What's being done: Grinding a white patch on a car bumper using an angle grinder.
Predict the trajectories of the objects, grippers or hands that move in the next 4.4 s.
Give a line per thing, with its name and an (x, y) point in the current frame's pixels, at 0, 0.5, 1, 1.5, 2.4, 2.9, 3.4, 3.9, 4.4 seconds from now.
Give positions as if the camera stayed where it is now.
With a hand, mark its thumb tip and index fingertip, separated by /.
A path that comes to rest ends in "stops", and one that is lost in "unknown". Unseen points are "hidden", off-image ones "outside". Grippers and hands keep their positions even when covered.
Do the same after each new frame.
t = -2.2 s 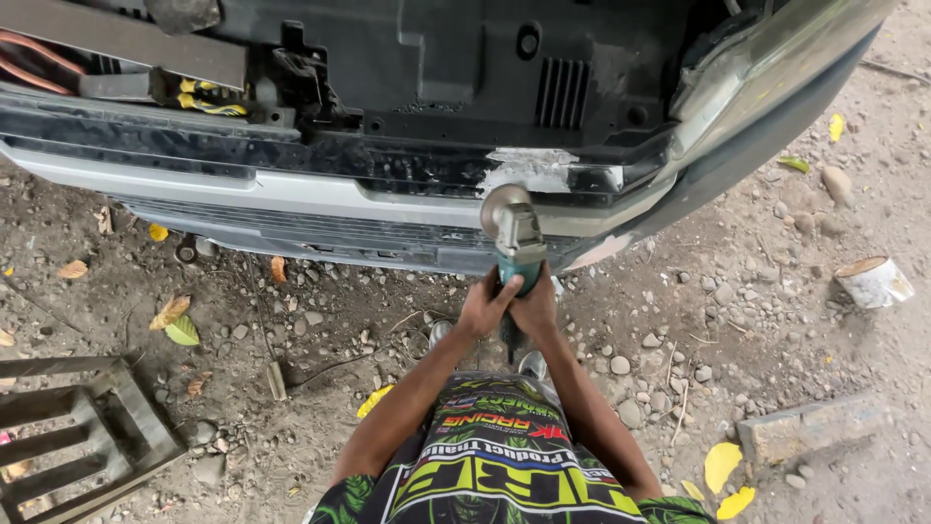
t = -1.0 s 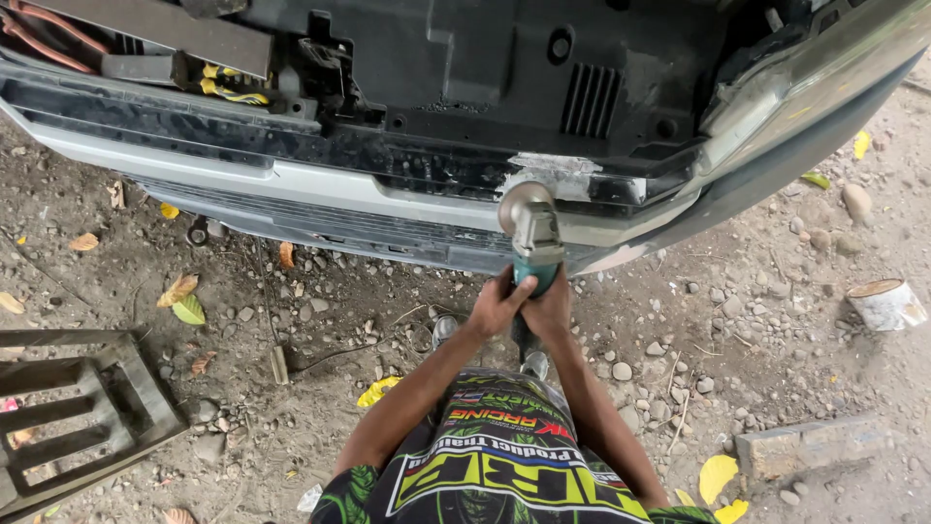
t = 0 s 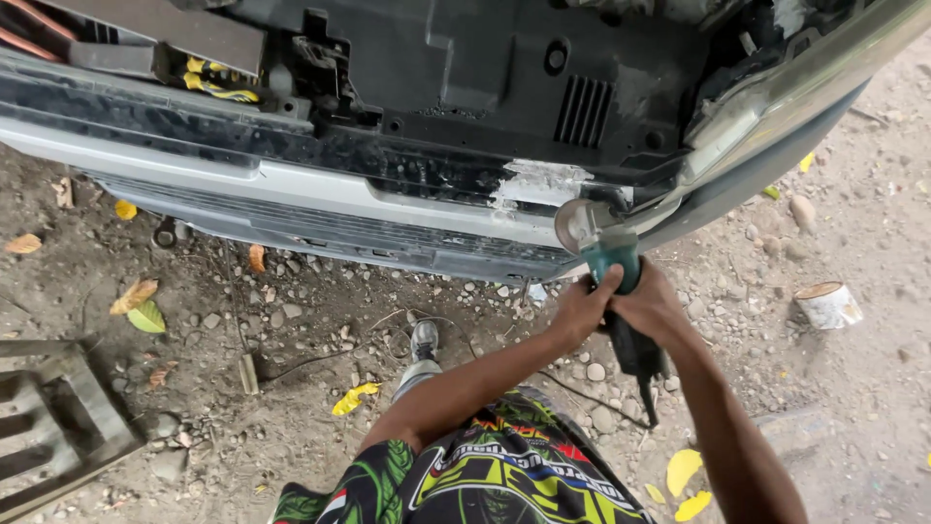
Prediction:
teal and black angle grinder: (617, 278) (660, 244) (670, 223) (661, 216) (684, 241) (663, 228) (654, 222) (679, 245) (669, 239)
left hand: (615, 269)/(616, 286) (659, 222)/(662, 249) (666, 203)/(669, 234) (657, 201)/(661, 226) (680, 223)/(682, 245) (661, 212)/(664, 234) (654, 204)/(649, 231) (678, 227)/(679, 250) (670, 225)/(667, 245)
right hand: (603, 296)/(618, 271) (653, 252)/(653, 240) (665, 230)/(658, 224) (661, 227)/(647, 222) (675, 250)/(673, 238) (661, 239)/(656, 227) (650, 232)/(644, 221) (674, 254)/(672, 238) (661, 253)/(664, 238)

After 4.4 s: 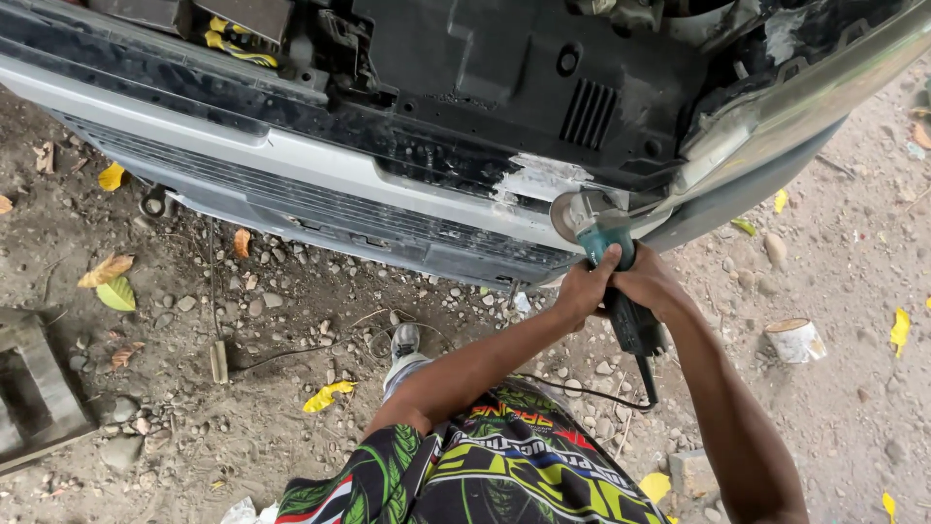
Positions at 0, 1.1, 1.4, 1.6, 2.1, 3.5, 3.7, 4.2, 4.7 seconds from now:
teal and black angle grinder: (614, 262) (629, 308) (616, 291) (610, 281) (608, 267) (609, 278) (603, 274) (608, 277) (609, 290)
left hand: (615, 247)/(613, 269) (633, 296)/(623, 317) (618, 278)/(610, 297) (609, 268)/(607, 284) (606, 254)/(605, 274) (606, 268)/(607, 283) (597, 262)/(598, 274) (605, 265)/(603, 279) (607, 279)/(604, 293)
right hand: (606, 274)/(610, 262) (619, 319)/(627, 299) (604, 306)/(613, 279) (600, 293)/(606, 269) (601, 280)/(604, 259) (604, 294)/(609, 267) (594, 286)/(602, 259) (600, 294)/(608, 268) (601, 307)/(612, 279)

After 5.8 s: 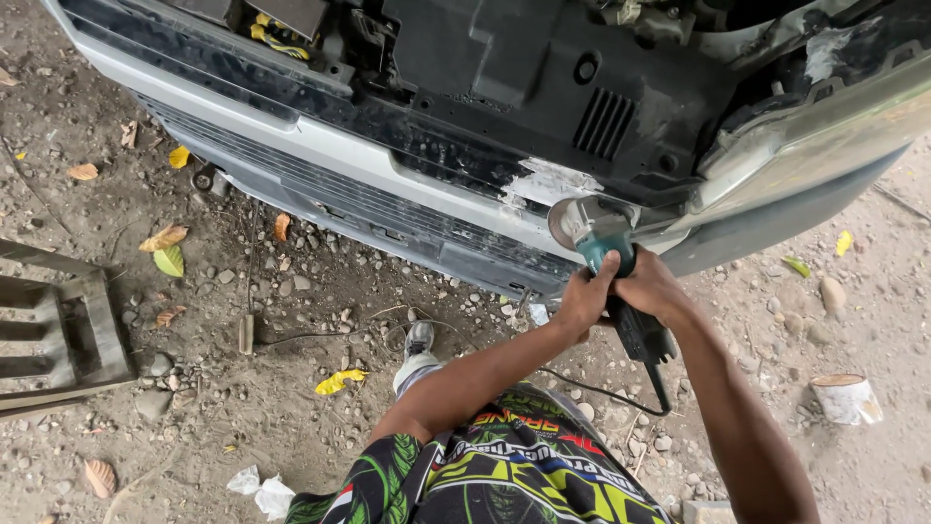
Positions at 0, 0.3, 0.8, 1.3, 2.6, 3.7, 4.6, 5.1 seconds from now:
teal and black angle grinder: (615, 271) (621, 279) (646, 252) (632, 242) (625, 232) (623, 249) (559, 230) (599, 237)
left hand: (613, 254)/(614, 277) (621, 263)/(617, 282) (645, 235)/(641, 261) (632, 224)/(631, 253) (622, 211)/(628, 240) (621, 235)/(622, 262) (552, 217)/(561, 242) (594, 223)/(599, 248)
right hand: (609, 280)/(610, 262) (614, 291)/(618, 270) (639, 264)/(638, 247) (629, 252)/(622, 237) (623, 239)/(613, 229) (614, 261)/(617, 249) (554, 245)/(557, 226) (591, 248)/(599, 227)

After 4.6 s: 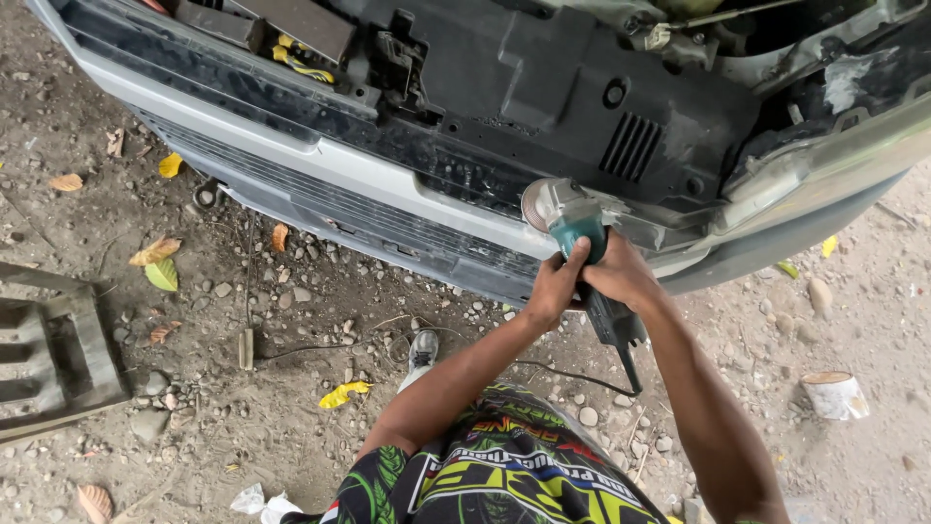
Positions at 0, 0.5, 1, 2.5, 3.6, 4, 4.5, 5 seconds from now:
teal and black angle grinder: (586, 252) (625, 258) (670, 270) (615, 266) (636, 312) (639, 313) (634, 304) (609, 294)
left hand: (581, 239)/(586, 262) (621, 246)/(622, 268) (670, 253)/(663, 278) (611, 254)/(612, 275) (652, 311)/(646, 315) (653, 310)/(650, 315) (644, 297)/(647, 301) (619, 288)/(620, 291)
right hand: (583, 267)/(583, 248) (620, 270)/(625, 249) (656, 280)/(666, 260) (610, 278)/(614, 252) (627, 331)/(637, 302) (631, 328)/(643, 298) (633, 320)/(638, 286) (611, 314)/(612, 279)

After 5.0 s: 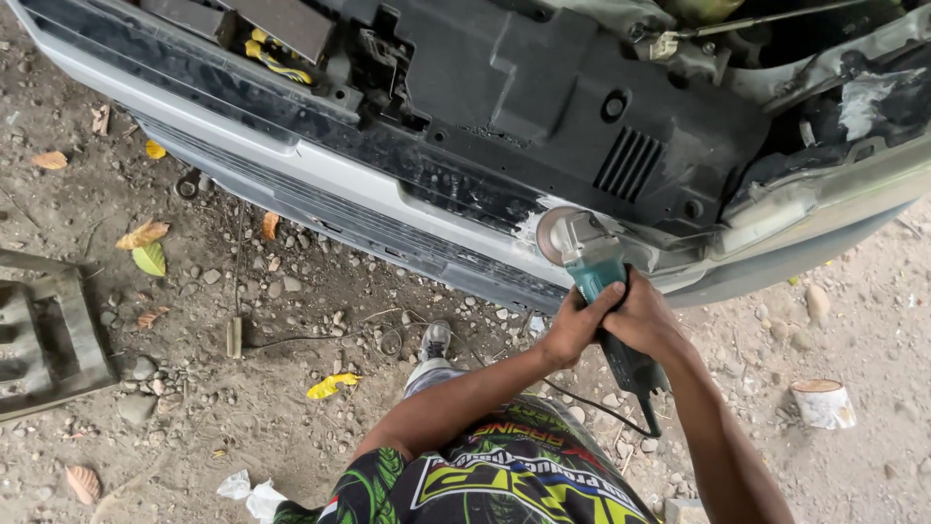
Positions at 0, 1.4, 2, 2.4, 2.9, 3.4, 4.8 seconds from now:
teal and black angle grinder: (605, 291) (626, 299) (583, 268) (618, 289) (585, 273) (635, 300) (604, 287)
left hand: (615, 287)/(617, 289) (634, 293)/(632, 294) (595, 261)/(597, 265) (626, 279)/(629, 283) (598, 264)/(596, 268) (644, 290)/(643, 291) (612, 280)/(609, 279)
right hand: (605, 313)/(609, 276) (624, 317)/(629, 280) (588, 286)/(589, 253) (619, 306)/(617, 273) (592, 291)/(583, 260) (635, 320)/(630, 284) (600, 306)/(605, 267)

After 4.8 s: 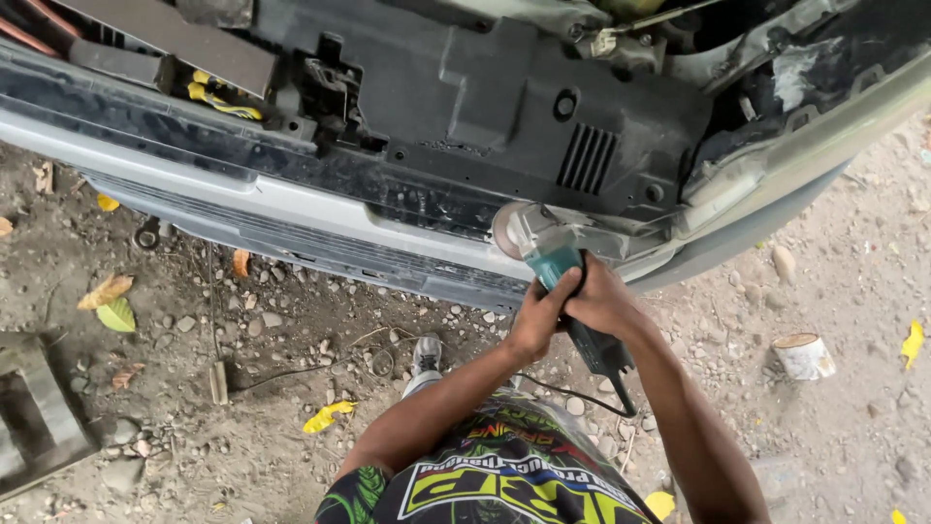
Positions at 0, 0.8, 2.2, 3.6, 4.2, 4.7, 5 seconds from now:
teal and black angle grinder: (567, 281) (607, 285) (623, 291) (626, 297) (571, 281) (597, 290) (563, 282)
left hand: (572, 274)/(571, 271) (615, 275)/(619, 278) (635, 281)/(636, 286) (637, 287)/(637, 290) (582, 271)/(580, 281) (608, 282)/(607, 283) (575, 274)/(571, 277)
right hand: (566, 300)/(565, 261) (604, 300)/(609, 267) (622, 309)/(626, 278) (621, 311)/(624, 281) (577, 301)/(568, 271) (598, 303)/(596, 276) (566, 305)/(559, 271)

